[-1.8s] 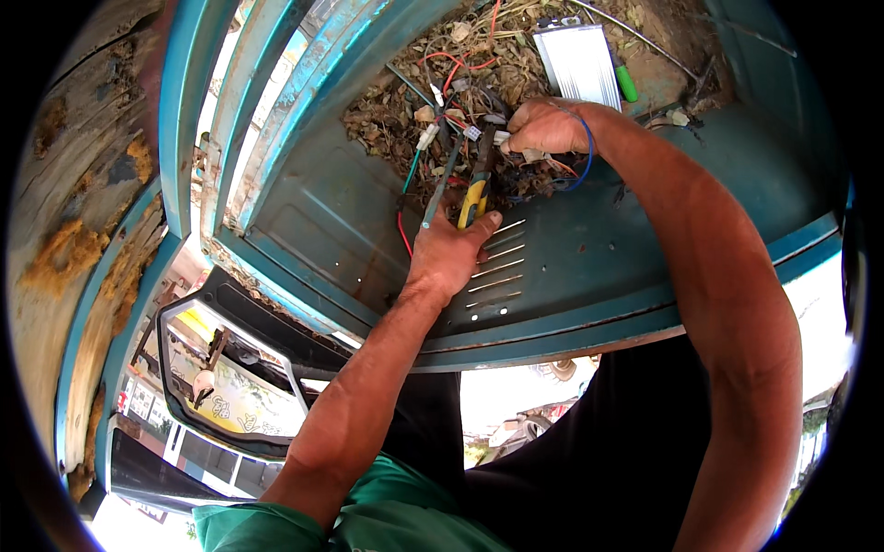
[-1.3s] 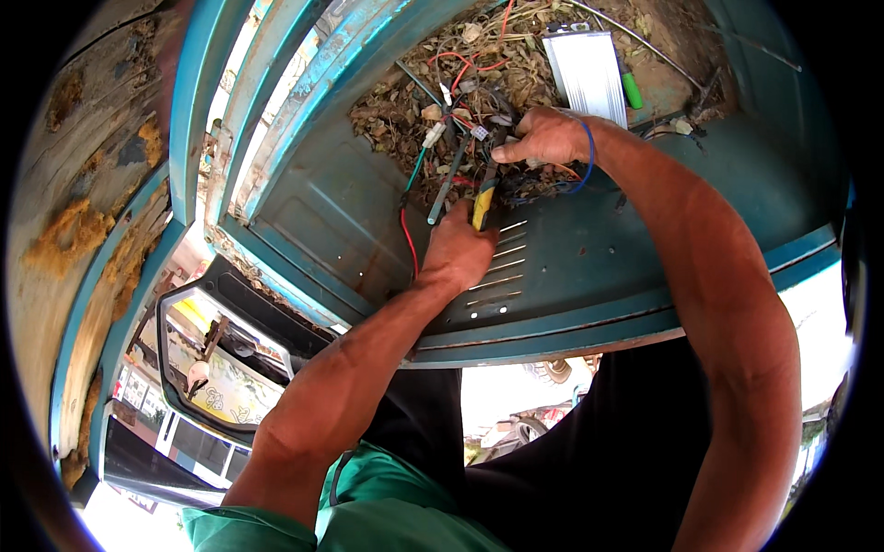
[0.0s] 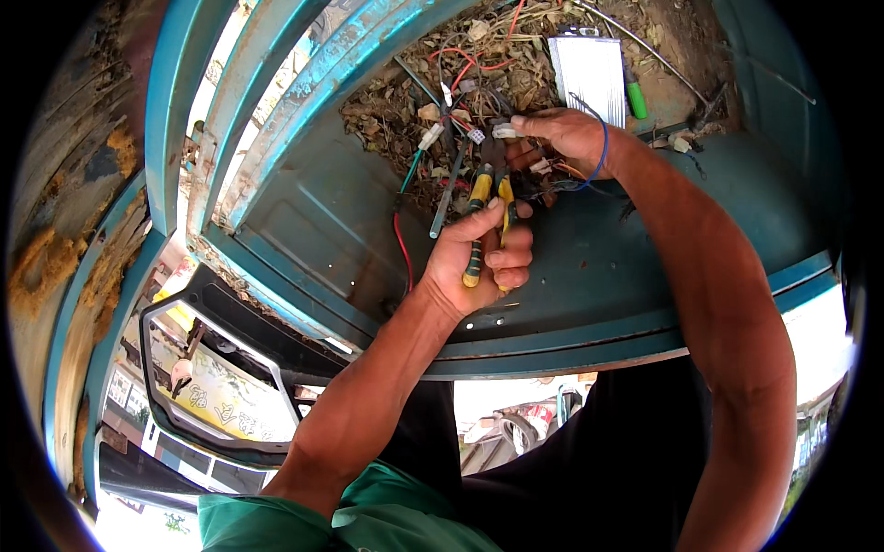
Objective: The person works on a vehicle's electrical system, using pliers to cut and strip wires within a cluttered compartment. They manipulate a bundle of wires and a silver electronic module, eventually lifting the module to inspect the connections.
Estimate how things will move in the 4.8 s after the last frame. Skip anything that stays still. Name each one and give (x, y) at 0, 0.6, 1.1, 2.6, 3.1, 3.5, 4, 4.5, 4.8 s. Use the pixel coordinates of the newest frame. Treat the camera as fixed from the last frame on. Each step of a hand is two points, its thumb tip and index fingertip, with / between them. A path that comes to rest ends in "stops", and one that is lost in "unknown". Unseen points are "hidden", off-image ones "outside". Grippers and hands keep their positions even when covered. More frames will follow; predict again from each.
yellow-handled pliers: (490, 193) (495, 199) (486, 195) (489, 198) (491, 200) (494, 204) (493, 200) (492, 207) (472, 210)
silver electronic module with wires: (588, 80) (588, 80) (588, 80) (588, 80) (588, 80) (588, 80) (588, 80) (592, 65) (659, 67)
left hand: (493, 200)/(522, 209) (514, 230)/(513, 224) (510, 239)/(496, 219) (505, 224)/(518, 215) (485, 207)/(526, 202) (494, 208)/(536, 210) (507, 229)/(531, 216) (506, 262)/(545, 237) (499, 254)/(520, 237)
right hand: (508, 121)/(503, 139) (512, 128)/(518, 145) (498, 131)/(502, 143) (497, 123)/(508, 149) (497, 124)/(509, 146) (497, 126)/(522, 140) (526, 73)/(533, 100) outside/(541, 9) outside/(651, 16)

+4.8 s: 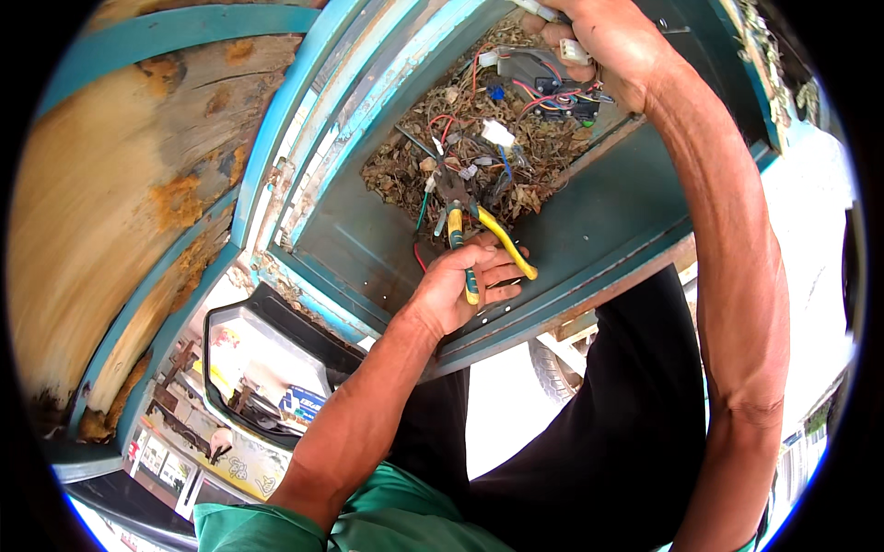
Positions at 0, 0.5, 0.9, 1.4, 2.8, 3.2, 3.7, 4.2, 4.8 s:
yellow-handled pliers: (468, 221) (451, 238) (486, 334) (482, 226) (575, 57) (616, 17) hidden hidden hidden
silver electronic module with wires: (536, 75) (779, 387) (713, 285) (709, 237) (824, 329) hidden hidden hidden hidden
left hand: (493, 247)/(511, 237) (475, 286)/(481, 253) (465, 366)/(470, 323) (511, 281)/(512, 256) (610, 140)/(600, 96) (632, 133)/(692, 148) (796, 102)/(753, 74) unknown

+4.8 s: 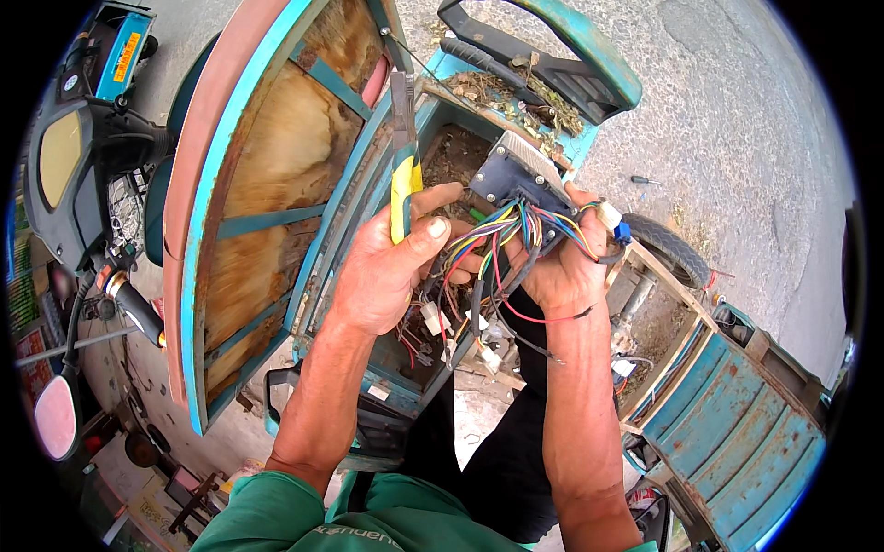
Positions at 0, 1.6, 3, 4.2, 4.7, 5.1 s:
yellow-handled pliers: (405, 168) (399, 193) (347, 201) (398, 176) (278, 312) (260, 475)
silver electronic module with wires: (524, 182) (556, 173) (528, 141) (481, 194) (385, 312) (288, 502)
left hand: (444, 219)/(452, 194) (437, 262)/(448, 221) (410, 248)/(385, 187) (426, 213)/(439, 178) (340, 371)/(322, 290) (265, 516)/(263, 490)
right hand: (574, 184)/(538, 175) (611, 179)/(570, 170) (531, 199)/(541, 158) (494, 205)/(510, 190) (606, 176)/(561, 155) (565, 156)/(531, 142)

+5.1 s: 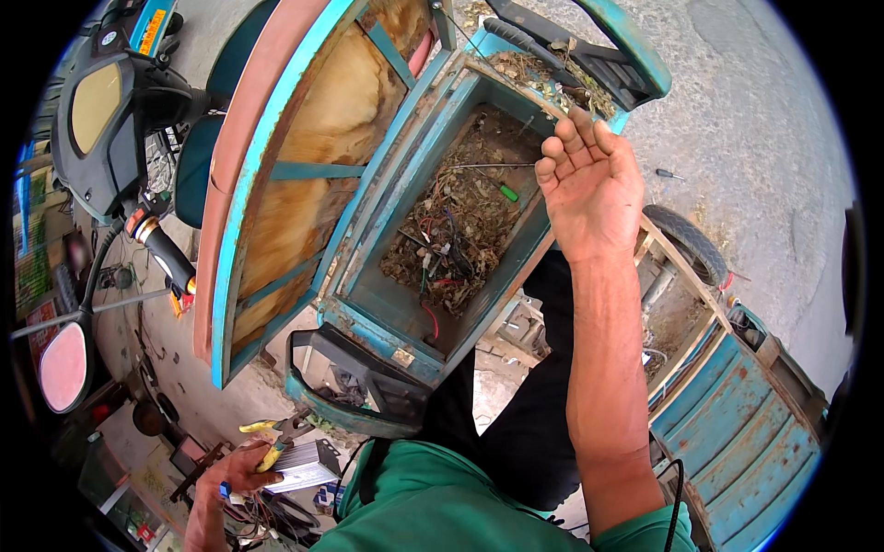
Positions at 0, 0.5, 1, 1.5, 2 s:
yellow-handled pliers: (275, 437) (270, 426) (372, 290) (452, 298) (469, 296)
left hand: (277, 480)/(276, 454) (287, 460)/(298, 444) (366, 331)/(400, 294) (481, 212)/(478, 193) (457, 252)/(468, 242)
right hand: (602, 128)/(571, 115) (494, 169)/(467, 169) (361, 259)/(365, 265) (405, 277)/(410, 271) (414, 284)/(425, 258)

